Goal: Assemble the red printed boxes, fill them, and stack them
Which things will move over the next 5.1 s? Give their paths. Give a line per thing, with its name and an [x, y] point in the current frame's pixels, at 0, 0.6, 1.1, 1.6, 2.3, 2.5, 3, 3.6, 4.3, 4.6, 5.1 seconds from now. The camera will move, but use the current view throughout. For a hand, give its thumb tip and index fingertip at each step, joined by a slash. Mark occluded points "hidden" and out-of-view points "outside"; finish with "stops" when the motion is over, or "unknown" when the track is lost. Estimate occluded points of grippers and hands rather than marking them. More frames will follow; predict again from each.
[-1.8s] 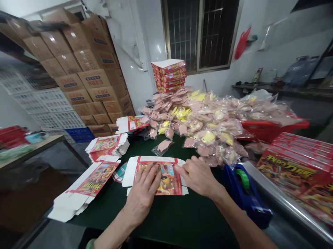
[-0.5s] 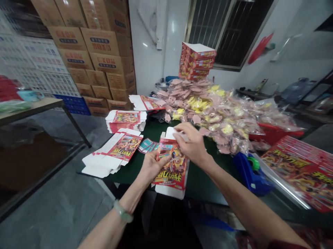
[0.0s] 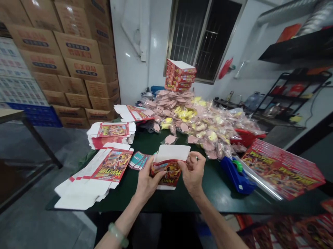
small red printed box: [168, 169] [163, 175] [168, 173] [172, 171] [175, 175] [175, 175] [169, 173] [169, 173] [168, 175] [169, 175] [172, 177]
left hand: [165, 170]/[160, 158] [158, 175]/[145, 155] [153, 159]/[152, 153] [157, 167]/[164, 167] [165, 169]/[173, 165] [163, 175]/[172, 166] [165, 173]/[159, 159] [166, 171]/[158, 159] [168, 176]/[158, 163] [169, 174]/[158, 161] [168, 176]/[161, 163]
right hand: [180, 160]/[191, 153] [175, 165]/[174, 163] [183, 160]/[181, 154] [185, 164]/[181, 162] [185, 165]/[178, 164] [186, 170]/[179, 164] [209, 176]/[211, 165] [250, 169]/[248, 171] [253, 181]/[254, 186] [253, 183]/[252, 183] [203, 187]/[204, 175]

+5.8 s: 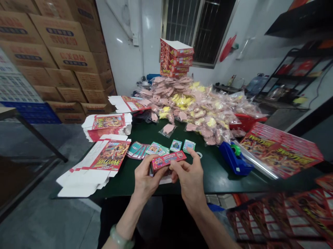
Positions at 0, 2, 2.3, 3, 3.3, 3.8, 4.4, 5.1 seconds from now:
small red printed box: [168, 165] hidden [155, 162] [163, 179] [165, 174] [168, 174] [167, 164] [165, 164]
pink toy in clear bag: hidden hidden [175, 114] [174, 154] [173, 143] [164, 154] [168, 153] hidden

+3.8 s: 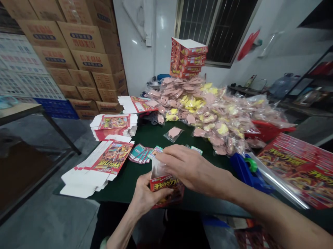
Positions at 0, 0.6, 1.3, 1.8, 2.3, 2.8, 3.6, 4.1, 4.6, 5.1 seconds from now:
small red printed box: [167, 187] [167, 175] [166, 175] [141, 182] [139, 188] [150, 209] [149, 206] [156, 188] [155, 188] [155, 175]
pink toy in clear bag: [161, 168] [167, 166] hidden hidden [139, 188] hidden hidden hidden hidden hidden
small bunch of trading cards: hidden hidden hidden [195, 152] [195, 153] [180, 153] [156, 151] [185, 167] hidden hidden
left hand: [173, 190]/[167, 186] [172, 185]/[168, 178] [166, 184]/[163, 181] [143, 188]/[130, 177] [141, 197]/[130, 196] [141, 215]/[136, 201] [142, 215]/[134, 200] [154, 197]/[144, 179] [156, 197]/[142, 176] [149, 181]/[140, 168]
right hand: [168, 169]/[159, 164] [173, 159]/[170, 149] [165, 180]/[161, 173] [198, 159]/[196, 155] [197, 156]/[197, 158] [182, 148]/[176, 143] [155, 157]/[155, 159] [190, 166]/[185, 161] [157, 193]/[160, 184] [166, 172]/[173, 157]

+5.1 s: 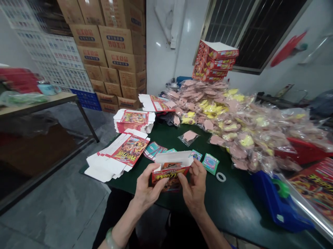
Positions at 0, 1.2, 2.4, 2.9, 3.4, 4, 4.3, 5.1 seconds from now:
left hand: [164, 178]/[158, 164] [166, 174]/[166, 169] [174, 175]/[168, 163] [174, 174]/[166, 161] [176, 176]/[168, 165] [173, 174]/[168, 165] [173, 174]/[167, 165] [175, 178]/[170, 170]
right hand: [182, 173]/[191, 160] [189, 175]/[187, 170] [298, 200]/[293, 201] [296, 204]/[299, 209] [304, 210]/[305, 214] [266, 221]/[265, 223] [203, 189]/[207, 178] [183, 175]/[189, 161]

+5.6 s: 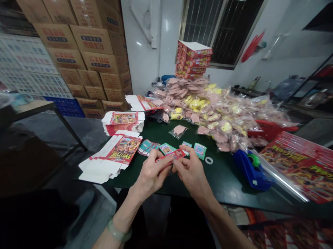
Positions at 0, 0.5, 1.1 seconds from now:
right hand: [173, 160]/[178, 148] [174, 162]/[176, 165] [172, 160]/[176, 171]

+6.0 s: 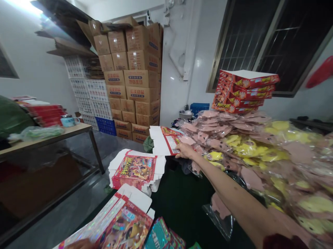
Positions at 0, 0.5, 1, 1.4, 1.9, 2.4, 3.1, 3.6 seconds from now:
large flat red printed carton with white flaps: [168, 140] [168, 140] [234, 122] outside outside hidden hidden hidden
right hand: [175, 153]/[175, 149] [176, 147]/[177, 143] [276, 144]/[260, 143] unknown

